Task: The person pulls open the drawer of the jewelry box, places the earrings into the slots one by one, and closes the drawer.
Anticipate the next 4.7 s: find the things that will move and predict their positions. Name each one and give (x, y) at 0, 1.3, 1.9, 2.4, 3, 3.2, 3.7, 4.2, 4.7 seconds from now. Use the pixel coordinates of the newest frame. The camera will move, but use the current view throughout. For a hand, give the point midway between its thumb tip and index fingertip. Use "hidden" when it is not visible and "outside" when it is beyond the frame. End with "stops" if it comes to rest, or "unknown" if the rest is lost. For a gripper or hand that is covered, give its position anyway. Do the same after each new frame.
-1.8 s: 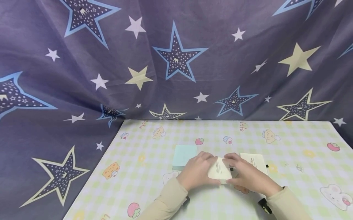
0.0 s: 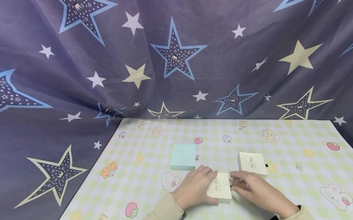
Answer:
right hand: (224, 181) (224, 189) (233, 190) (243, 190) (248, 190) (248, 190) (253, 182) (268, 169) (288, 166)

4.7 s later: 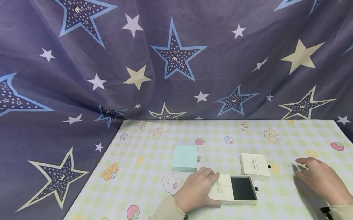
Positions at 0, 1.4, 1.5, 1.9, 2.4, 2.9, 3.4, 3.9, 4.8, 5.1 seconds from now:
right hand: (291, 167) (295, 168) (295, 168) (300, 166) (296, 168) (286, 172) (271, 175) (259, 179) (242, 185) (240, 185)

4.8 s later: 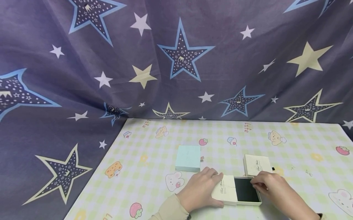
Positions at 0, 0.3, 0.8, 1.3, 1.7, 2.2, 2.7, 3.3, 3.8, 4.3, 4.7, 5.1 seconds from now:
right hand: (246, 186) (244, 186) (238, 187) (235, 187) (245, 180) (267, 172) (287, 168) (294, 170) (295, 173) (297, 171) (294, 167) (290, 170)

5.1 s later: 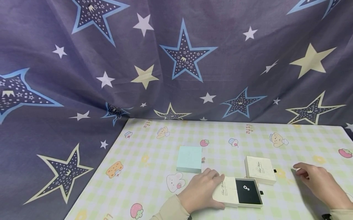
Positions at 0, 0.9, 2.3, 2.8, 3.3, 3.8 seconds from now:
small silver earring: hidden hidden (274, 176) (259, 185) hidden hidden
right hand: (292, 172) (295, 172) (270, 176) (254, 184) (244, 191) (239, 195)

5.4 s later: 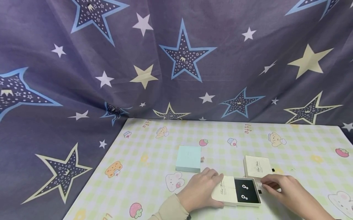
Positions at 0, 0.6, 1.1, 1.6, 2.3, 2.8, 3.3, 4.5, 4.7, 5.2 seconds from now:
cream drawer jewelry box: (225, 190) (225, 190) (225, 190) (225, 190) (226, 190) (225, 189) (225, 189) (225, 184) (224, 177) (228, 164)
right hand: (254, 184) (250, 189) (251, 192) (248, 193) (235, 192) (230, 193) (226, 177) (221, 182) (220, 174) (225, 163)

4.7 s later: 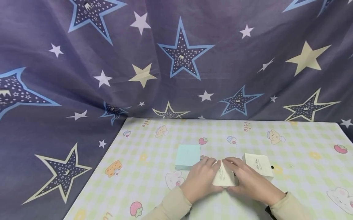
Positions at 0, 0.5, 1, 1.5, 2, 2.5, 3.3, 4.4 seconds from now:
cream drawer jewelry box: (223, 175) (227, 162) stops
mint green jewelry box: (188, 156) (188, 156) (188, 156) (188, 156) (188, 156) (188, 156) (193, 156) (202, 171)
left hand: (217, 173) (220, 161) (221, 161) (219, 161) (202, 156) (190, 154) (188, 157) (193, 169)
right hand: (220, 172) (224, 161) (224, 160) (221, 160) (205, 156) (195, 156) (194, 163) (199, 174)

